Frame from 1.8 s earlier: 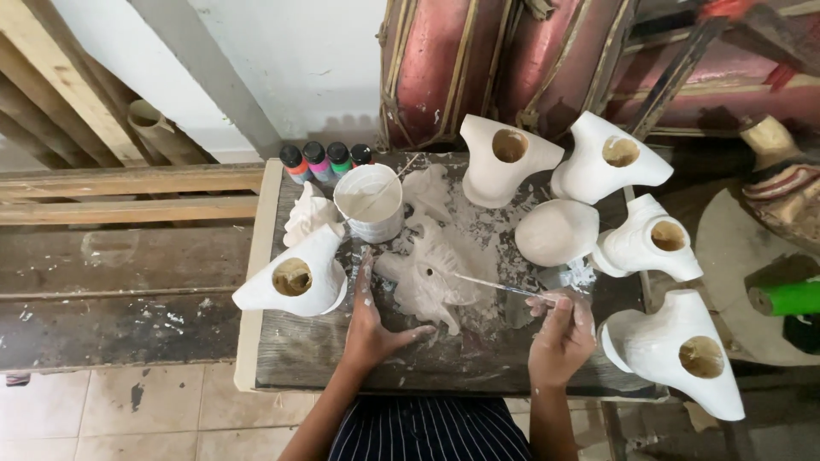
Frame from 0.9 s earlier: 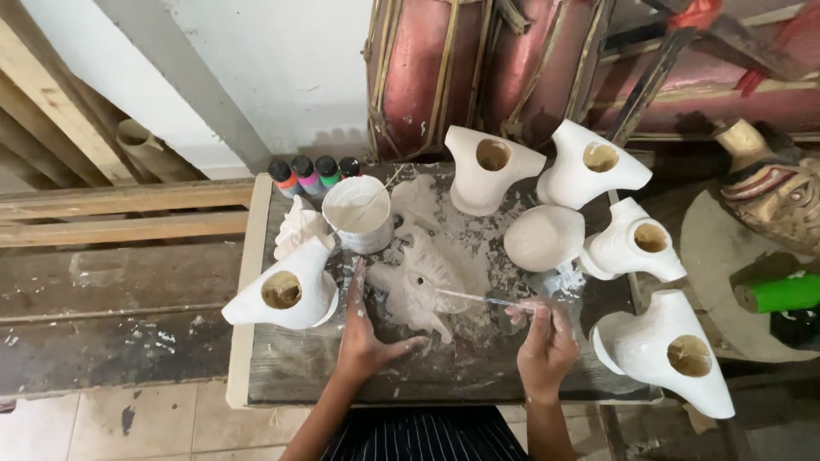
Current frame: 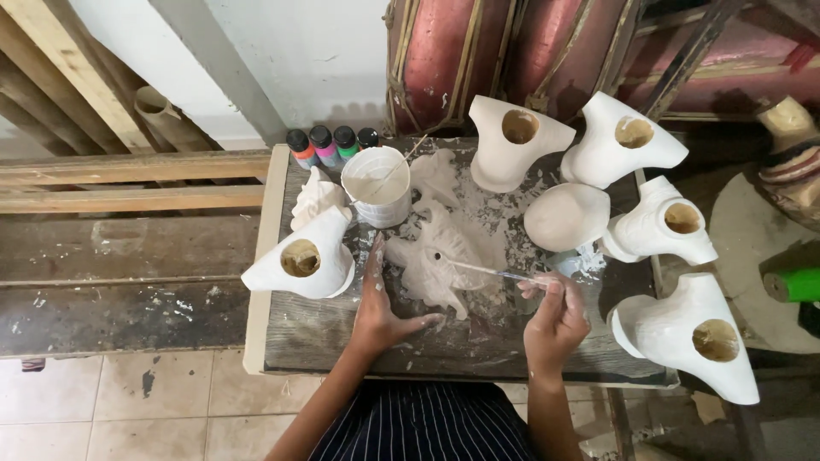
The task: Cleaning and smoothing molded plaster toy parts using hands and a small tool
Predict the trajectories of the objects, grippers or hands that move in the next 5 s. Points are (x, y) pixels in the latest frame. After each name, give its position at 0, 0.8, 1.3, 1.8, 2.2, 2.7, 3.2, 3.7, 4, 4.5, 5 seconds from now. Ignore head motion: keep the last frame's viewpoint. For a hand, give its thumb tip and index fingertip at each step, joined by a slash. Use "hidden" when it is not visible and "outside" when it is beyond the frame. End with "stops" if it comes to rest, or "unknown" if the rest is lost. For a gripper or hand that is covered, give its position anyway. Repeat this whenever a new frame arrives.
thin paintbrush: (500, 273) (487, 263) (479, 249) (497, 267) (507, 276) (524, 277) (499, 292) (521, 287) (510, 287) (506, 296) (513, 293)
right hand: (559, 280)/(538, 279) (536, 262)/(519, 265) (532, 249)/(512, 251) (553, 267)/(533, 270) (566, 274)/(544, 277) (594, 284)/(569, 287) (548, 299)/(534, 291) (576, 300)/(560, 297) (568, 298)/(553, 295) (561, 305)/(546, 300) (571, 302)/(553, 299)

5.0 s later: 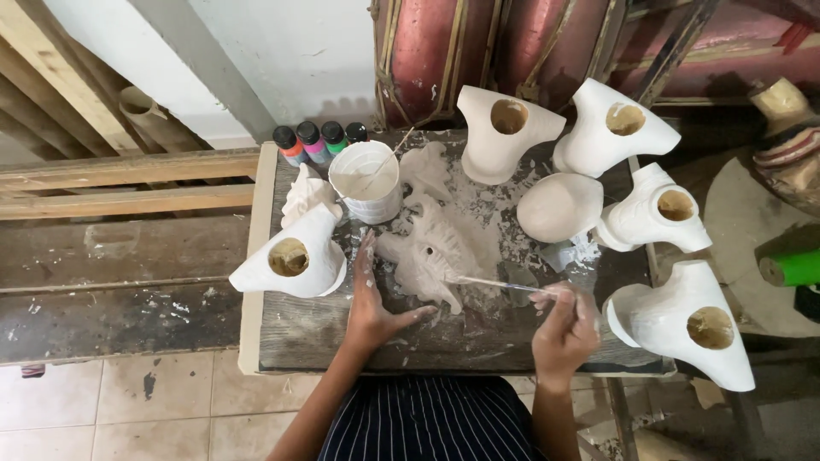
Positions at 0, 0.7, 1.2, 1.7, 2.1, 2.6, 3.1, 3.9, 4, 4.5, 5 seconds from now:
thin paintbrush: (506, 286) (525, 283) (495, 286) (516, 273) (506, 273) (513, 264) (519, 253) (508, 252) (506, 250) (495, 252) (497, 242)
right hand: (564, 293)/(546, 290) (584, 291)/(568, 291) (551, 282)/(529, 291) (580, 282)/(557, 284) (570, 273)/(546, 281) (579, 269)/(557, 268) (578, 264)/(557, 263) (569, 262)/(544, 263) (565, 261)/(543, 261) (556, 258)/(534, 260) (554, 249)/(533, 250)

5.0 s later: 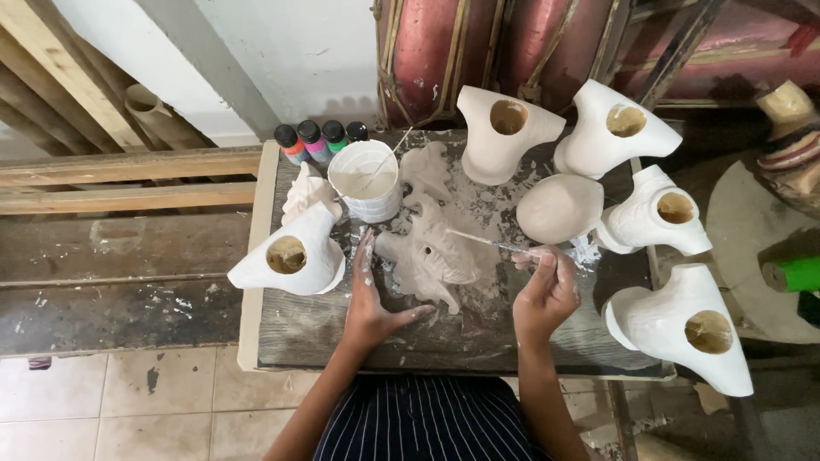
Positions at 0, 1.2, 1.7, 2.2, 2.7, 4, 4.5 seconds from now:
thin paintbrush: (493, 243) (479, 235) (451, 284) (451, 269) (434, 258) (418, 243) (426, 246)
right hand: (550, 251)/(530, 251) (528, 226)/(506, 239) (494, 286)/(479, 287) (471, 278)/(461, 271) (448, 260)/(440, 260) (450, 250)/(434, 247) (431, 248)/(424, 248)

